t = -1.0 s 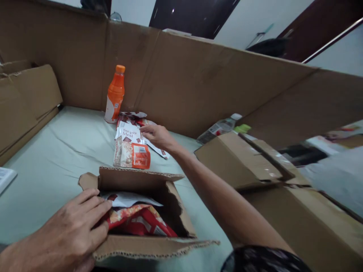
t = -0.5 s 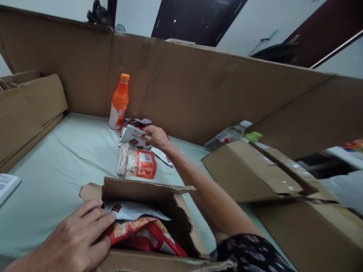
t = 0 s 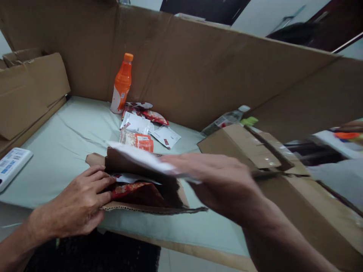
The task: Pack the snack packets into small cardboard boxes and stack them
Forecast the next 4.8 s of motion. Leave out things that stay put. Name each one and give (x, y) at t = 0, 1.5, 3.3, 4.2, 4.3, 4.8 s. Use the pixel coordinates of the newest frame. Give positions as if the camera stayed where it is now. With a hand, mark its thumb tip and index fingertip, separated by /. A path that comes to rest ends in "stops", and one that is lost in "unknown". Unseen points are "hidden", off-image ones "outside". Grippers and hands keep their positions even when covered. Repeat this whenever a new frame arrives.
small cardboard box with torn tape: (26, 98) (26, 98) (26, 98) (26, 98) (26, 98) outside
white Supper Meal packet: (149, 160) (145, 173) hidden hidden hidden hidden
orange and beige snack packet: (137, 141) (137, 141) (137, 141) (136, 148) stops
left hand: (101, 203)/(121, 195) (113, 181)/(121, 164) (118, 187)/(126, 177) (52, 148)/(47, 130) (32, 134)/(7, 112) outside
right hand: (174, 167)/(159, 171) (177, 181)/(171, 155) (289, 217)/(297, 219) (147, 151)/(151, 152) stops

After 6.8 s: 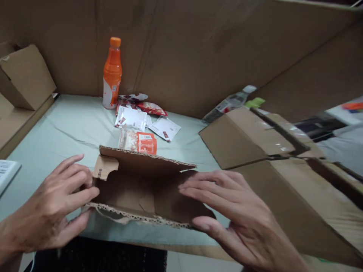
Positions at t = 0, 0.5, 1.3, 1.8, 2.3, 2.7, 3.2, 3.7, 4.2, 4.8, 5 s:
small cardboard box with torn tape: (142, 193) (140, 191) (138, 188) (144, 187) (140, 200) (144, 196) (147, 195) (143, 192) (150, 191) (158, 179) (162, 179)
orange and beige snack packet: (138, 142) (138, 142) (168, 152) (230, 142) (186, 171) (164, 189) (161, 200) (125, 189) (130, 195) (149, 191) (149, 191)
left hand: (86, 206)/(102, 202) (77, 214)/(104, 202) (81, 204)/(98, 200) (85, 199)/(100, 202) (93, 201)/(102, 204) (97, 205)/(100, 210) (100, 206)/(104, 205) (93, 199)/(106, 204) (94, 199)/(111, 197) (100, 198)/(120, 193) (112, 192)/(128, 186)
right hand: (185, 217)/(175, 197) (161, 138)/(162, 138) (171, 171)/(168, 157) (219, 159)/(215, 154) (193, 195)/(193, 200) (189, 202)/(208, 219) (181, 210)/(195, 222) (143, 196)/(141, 195) (151, 194)/(144, 196) (134, 118)/(135, 110) (134, 115)/(136, 112)

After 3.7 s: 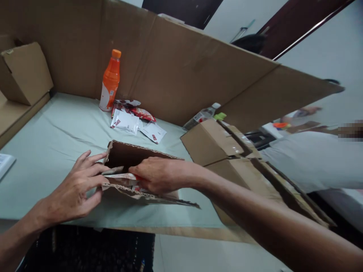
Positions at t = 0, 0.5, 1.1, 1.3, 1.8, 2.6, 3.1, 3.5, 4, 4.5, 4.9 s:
small cardboard box with torn tape: (145, 175) (148, 177) (152, 172) (154, 173) (149, 179) (148, 180) (148, 178) (148, 176) (148, 180) (148, 181) (149, 182)
orange and beige snack packet: (125, 180) (130, 184) (146, 179) (146, 179) (146, 185) (143, 187) (145, 186) (147, 186) (146, 184) (146, 186) (143, 189)
white Supper Meal packet: (125, 122) (125, 122) (125, 122) (125, 121) (238, 103) (142, 178) stops
white Supper Meal packet: hidden hidden hidden hidden (150, 118) (150, 118) (128, 119) (136, 137) (139, 145) (264, 123) (127, 173)
left hand: (99, 186)/(110, 190) (99, 187)/(115, 184) (107, 183)/(125, 178) (117, 178)/(130, 174) (115, 189)/(127, 195) (107, 195)/(123, 198) unknown
right hand: (140, 185)/(138, 185) (148, 182)/(141, 185) (129, 120)/(130, 114) (129, 117)/(131, 115) (212, 131)/(223, 127) (166, 164)/(156, 167) (130, 130)/(131, 124) (142, 142)/(141, 142) (140, 143)/(141, 139) (233, 148)/(247, 130) (145, 175)/(133, 176)

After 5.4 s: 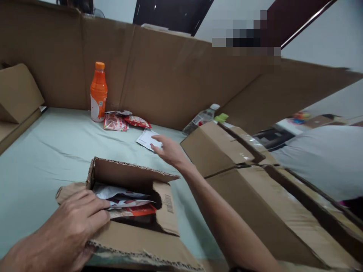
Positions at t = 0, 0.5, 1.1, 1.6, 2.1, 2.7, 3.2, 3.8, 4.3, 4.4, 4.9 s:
small cardboard box with torn tape: (133, 212) (133, 211) (133, 209) (132, 210) (131, 211) (128, 203) (129, 205) (136, 199) (130, 197) (126, 197) (125, 197)
orange and beige snack packet: (133, 212) (134, 212) (133, 214) (132, 218) (127, 219) (132, 221) (132, 221) hidden hidden hidden hidden
white snack packet with red mark: (147, 140) (147, 153) (144, 158) (208, 152) (113, 191) (126, 191) (126, 191) (126, 191) hidden hidden hidden
left hand: (83, 237)/(109, 230) (82, 235)/(111, 225) (83, 231)/(107, 227) (89, 227)/(103, 231) (89, 229)/(101, 233) (72, 218)/(59, 186) (94, 215)/(92, 179) (96, 199)/(100, 181) (97, 196)/(108, 182) (97, 195)/(110, 186) (96, 191)/(107, 185)
right hand: (156, 147)/(153, 140) (145, 156)/(148, 158) (149, 163)/(150, 160) (205, 162)/(210, 153) (131, 192)/(128, 194) (143, 194)/(125, 191) (150, 185)/(131, 175) (192, 187)/(185, 173) (158, 215)/(147, 196) (157, 213)/(145, 199) (155, 242)/(138, 201)

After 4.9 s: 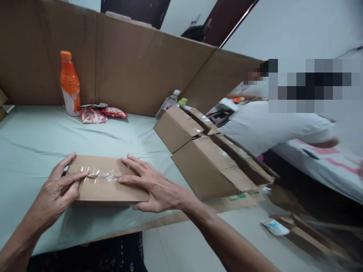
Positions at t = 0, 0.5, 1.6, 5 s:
small cardboard box with torn tape: (105, 180) (123, 169) hidden hidden
left hand: (77, 180)/(88, 173) (84, 168)/(81, 149) (91, 168)/(88, 150) unknown
right hand: (134, 210)/(117, 181) (147, 189)/(135, 169) (112, 158)/(113, 151) (118, 129)/(117, 121)

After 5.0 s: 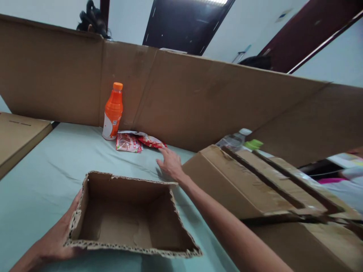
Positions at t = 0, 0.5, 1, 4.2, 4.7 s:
small open cardboard box: hidden hidden (134, 217) (141, 238) (142, 222)
red snack packet: (152, 142) (153, 146) outside (129, 239) (142, 239)
pink and red snack packet: (129, 143) (129, 143) (129, 143) (116, 220) (127, 214)
right hand: (157, 160)/(156, 149) (163, 153)/(161, 151) (256, 200)/(230, 187) (136, 220)/(127, 216) (131, 151)/(130, 144)

